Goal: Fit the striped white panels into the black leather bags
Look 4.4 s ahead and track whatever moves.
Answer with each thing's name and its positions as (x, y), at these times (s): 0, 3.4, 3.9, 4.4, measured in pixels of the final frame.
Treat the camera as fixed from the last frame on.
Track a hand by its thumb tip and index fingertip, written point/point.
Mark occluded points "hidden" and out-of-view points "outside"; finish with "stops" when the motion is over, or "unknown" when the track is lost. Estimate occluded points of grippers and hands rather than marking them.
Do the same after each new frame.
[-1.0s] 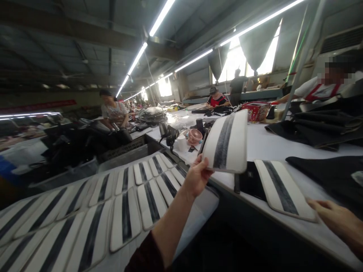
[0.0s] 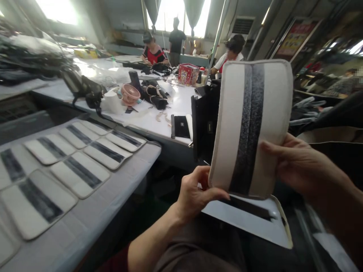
white panel with dark stripe: (251, 130) (240, 201) stops
right hand: (261, 143)/(257, 131) (227, 207)/(219, 187) (217, 200)/(210, 185) (212, 201)/(205, 185)

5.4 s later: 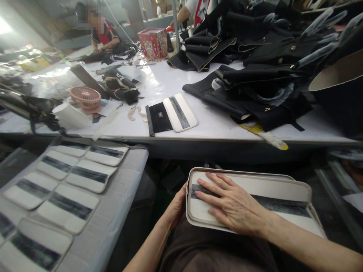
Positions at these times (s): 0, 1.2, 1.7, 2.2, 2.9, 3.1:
black leather bag: (250, 214) (258, 215) (255, 208) (251, 209) (249, 218) (253, 220)
white panel with dark stripe: (252, 203) (260, 206) (257, 201) (253, 202) (250, 207) (254, 207)
left hand: (186, 185)/(198, 184) (198, 194)/(202, 186) (198, 191)/(199, 178) (194, 190)/(191, 173) (193, 189)/(192, 168) (195, 190)/(205, 178)
right hand: (213, 209)/(197, 194) (213, 211)/(198, 195) (213, 209)/(200, 186) (212, 209)/(198, 186) (224, 208)/(213, 176) (235, 191)/(227, 176)

